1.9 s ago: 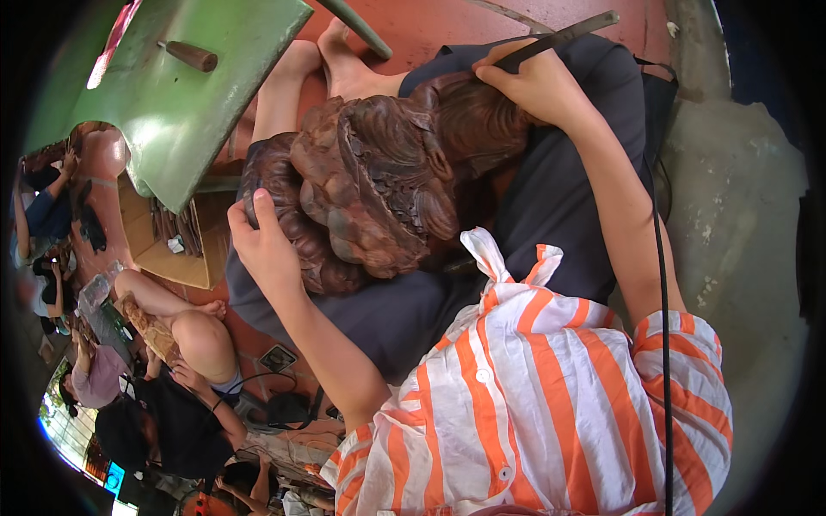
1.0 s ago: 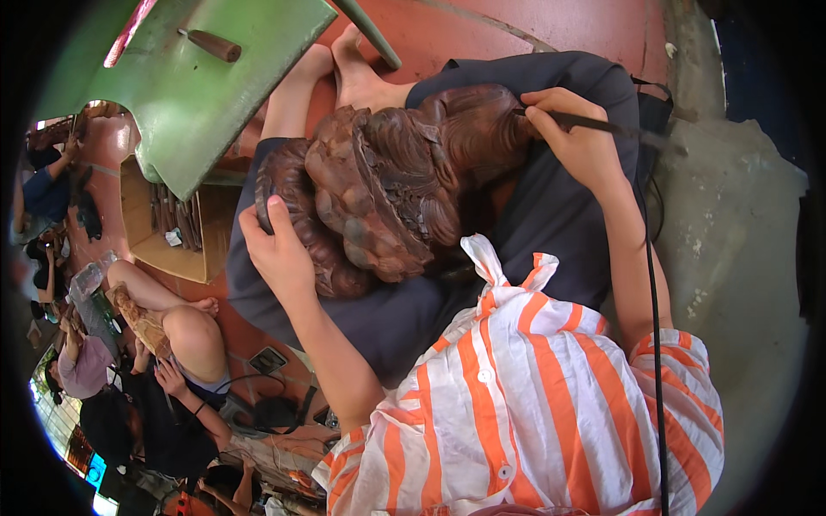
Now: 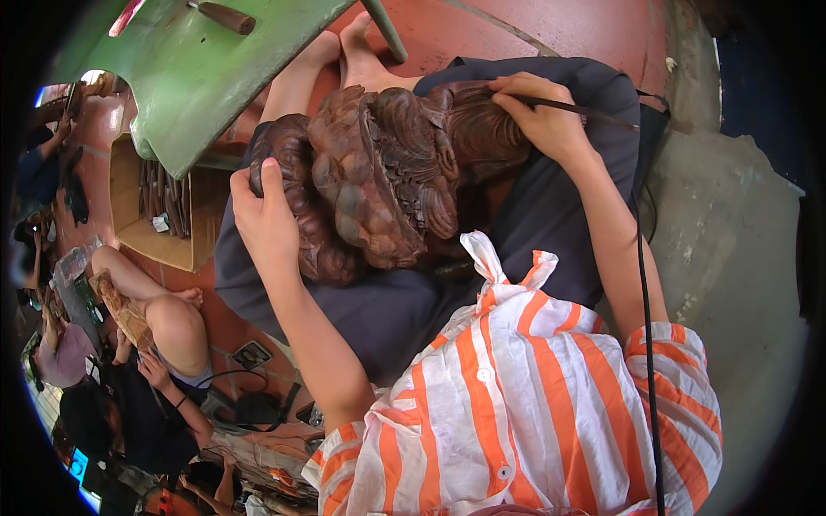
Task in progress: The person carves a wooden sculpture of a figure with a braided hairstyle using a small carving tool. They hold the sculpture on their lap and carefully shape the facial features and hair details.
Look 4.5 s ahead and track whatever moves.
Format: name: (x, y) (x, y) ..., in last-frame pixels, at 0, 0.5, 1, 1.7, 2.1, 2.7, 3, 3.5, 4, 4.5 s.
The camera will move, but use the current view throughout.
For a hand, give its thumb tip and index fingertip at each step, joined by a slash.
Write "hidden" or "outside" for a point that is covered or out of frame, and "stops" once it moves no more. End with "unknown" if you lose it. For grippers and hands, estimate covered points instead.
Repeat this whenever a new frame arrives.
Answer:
dark wooden Buddha statue: (390, 170) (388, 166) (395, 167) (382, 159) (388, 158) (407, 158) stops
flat metal carving tool: (568, 108) (544, 117) (621, 107) (570, 104) (536, 104) (545, 95) (542, 90) (530, 97) (534, 98) (554, 80)
left hand: (267, 157)/(261, 174) (267, 149)/(260, 165) (266, 148)/(260, 165) (254, 138)/(248, 151) (263, 141)/(255, 154) (276, 128)/(262, 137) stops
right hand: (497, 97)/(496, 89) (480, 105)/(483, 96) (546, 77)/(542, 77) (696, 112)/(674, 89) (521, 101)/(518, 99) (484, 103)/(488, 93) (486, 95)/(487, 88) (477, 101)/(482, 93) (478, 100)/(480, 88) (483, 90)/(486, 82)

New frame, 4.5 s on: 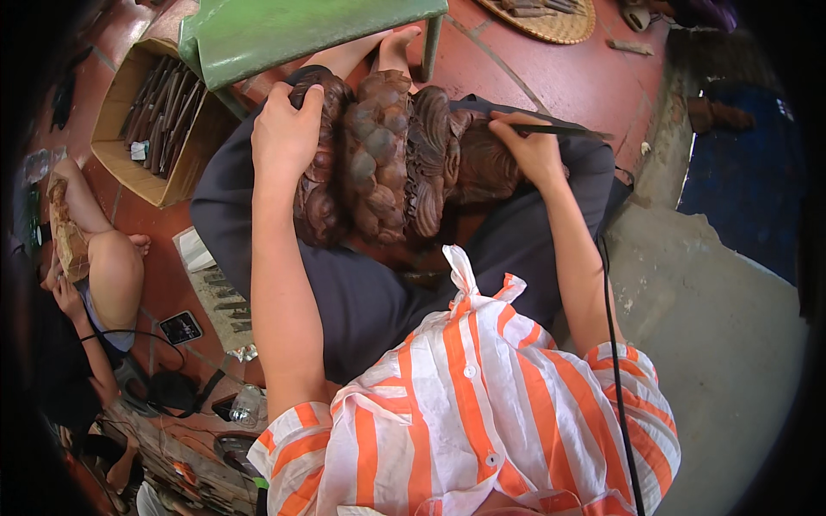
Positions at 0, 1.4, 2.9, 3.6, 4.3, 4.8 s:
flat metal carving tool: (552, 130) (605, 178) (528, 126) (530, 126) (515, 112) (519, 118)
right hand: (492, 123)/(494, 118) (558, 142)/(557, 142) (484, 131)/(489, 123) (490, 131)/(492, 122) (482, 130)/(485, 121) (488, 129)/(491, 120)

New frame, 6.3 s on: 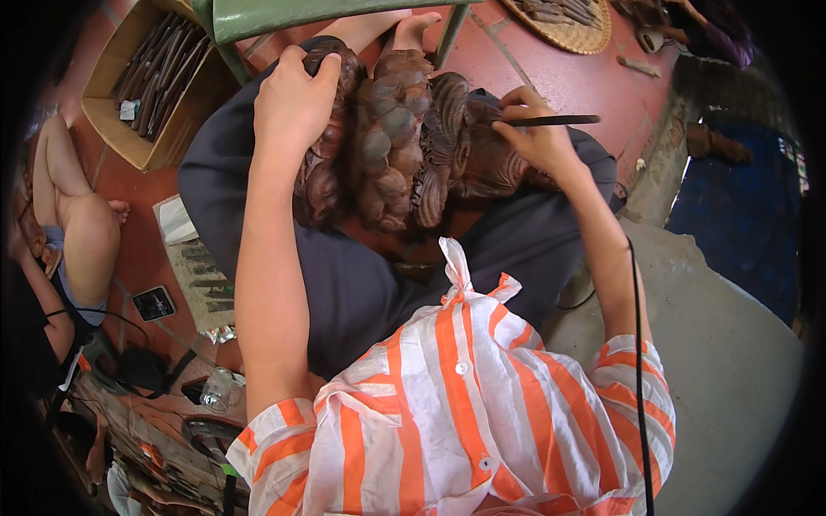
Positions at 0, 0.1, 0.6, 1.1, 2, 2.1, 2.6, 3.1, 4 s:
flat metal carving tool: (545, 121) (539, 125) (569, 142) (551, 138) (571, 138) (584, 146) (570, 134) (564, 133) (579, 137)
right hand: (502, 125)/(507, 118) (497, 125)/(500, 119) (511, 129)/(517, 127) (502, 127)/(507, 124) (513, 126)/(516, 124) (518, 127)/(520, 126) (514, 122)/(516, 118) (516, 124)/(517, 118) (523, 123)/(521, 120)

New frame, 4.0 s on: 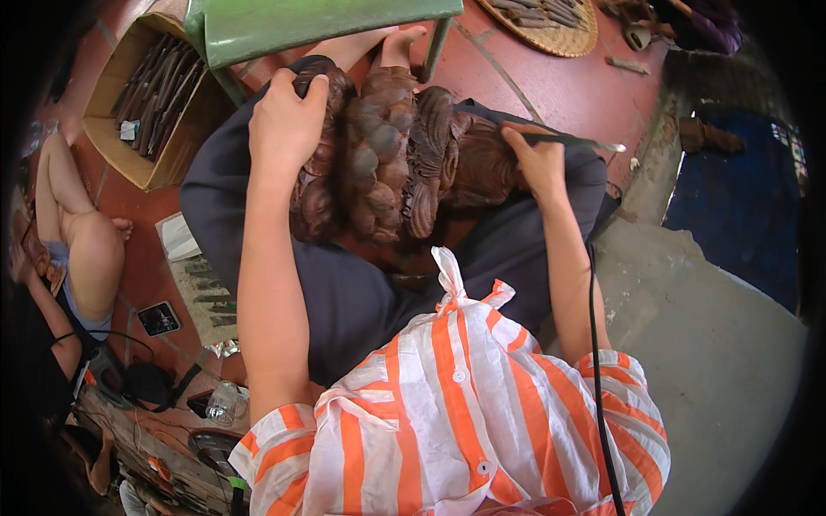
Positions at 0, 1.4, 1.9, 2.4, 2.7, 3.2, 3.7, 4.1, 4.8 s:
dark wooden Buddha statue: (409, 155) (399, 160) (398, 167) (402, 161) stops
flat metal carving tool: (565, 139) (613, 204) (546, 189) (561, 182) (574, 174) (544, 175) (581, 169) (569, 165) (616, 204)
left hand: (319, 75)/(291, 79) (305, 81)/(279, 91) (296, 85)/(273, 98) (301, 85)/(279, 99) (304, 85)/(279, 100) (307, 85)/(283, 97) (305, 87)/(282, 99) (306, 85)/(284, 97) (312, 87)/(280, 98)
right hand: (509, 130)/(507, 127) (574, 158)/(573, 152) (495, 146)/(499, 146) (503, 141)/(505, 144) (515, 143)/(513, 147) (504, 142)/(508, 141) (520, 142)/(518, 142) (520, 139)/(518, 138) (580, 172)/(576, 167)

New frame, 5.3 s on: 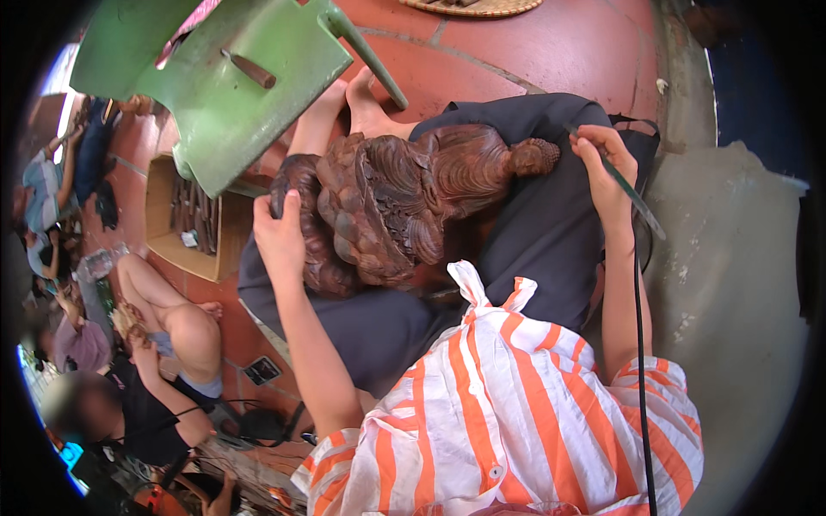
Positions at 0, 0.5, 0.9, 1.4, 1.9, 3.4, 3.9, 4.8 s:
dark wooden Buddha statue: (394, 200) (384, 191) (376, 188) (376, 191) (374, 185) (387, 188) (396, 227) (400, 201)
flat metal carving tool: (619, 181) (615, 164) (610, 161) (608, 159) (610, 163) (538, 182) (579, 268) (497, 243)
left hand: (292, 191)/(280, 200) (281, 182)/(276, 192) (272, 182)/(274, 188) (270, 183)/(273, 189) (266, 174)/(269, 181) (280, 193)/(270, 205) (285, 197)/(274, 207) (294, 172)/(266, 181)
right hand: (582, 138)/(580, 130) (586, 121)/(579, 114) (579, 122)/(571, 115) (575, 123)/(570, 115) (578, 128)/(572, 123) (521, 154)/(526, 158) (545, 228)/(538, 222) (457, 235)/(461, 228)

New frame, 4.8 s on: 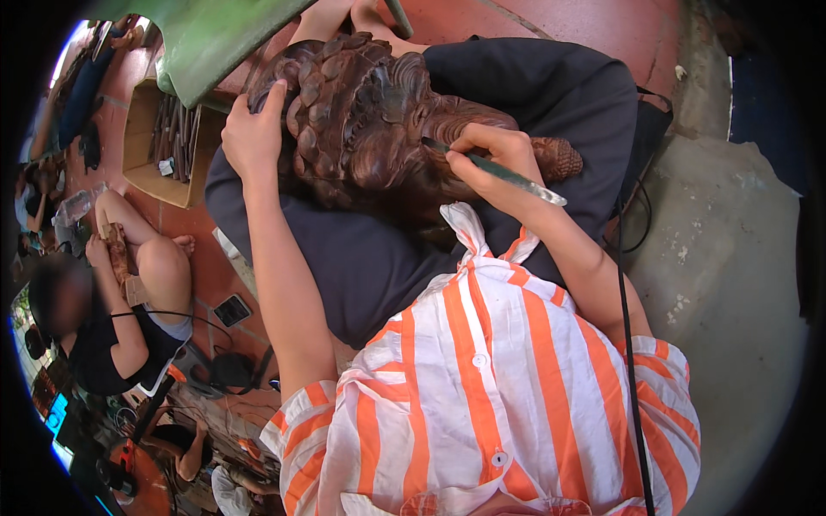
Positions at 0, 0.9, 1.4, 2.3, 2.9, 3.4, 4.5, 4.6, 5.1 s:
dark wooden Buddha statue: (394, 126) (392, 126) (396, 123) (398, 120) (397, 118) (397, 118) (389, 131) (385, 134) (380, 141)
flat metal carving tool: (501, 173) (502, 165) (518, 177) (531, 163) (526, 160) (525, 170) (621, 158) (615, 161) (515, 197)
left hand: (281, 82)/(250, 96) (285, 81)/(250, 94) (288, 80)/(255, 96) (291, 77)/(260, 94) (289, 77)/(258, 95) (290, 77)/(260, 95) (279, 68)/(262, 75) (280, 67)/(262, 72) (299, 54)/(277, 52)
right hand: (456, 158)/(461, 152) (452, 155)/(459, 152) (459, 161)/(464, 157) (469, 151)/(472, 153) (467, 152)/(471, 153) (467, 155)/(471, 156) (577, 133)/(572, 119) (574, 139)/(568, 122) (511, 183)/(473, 159)

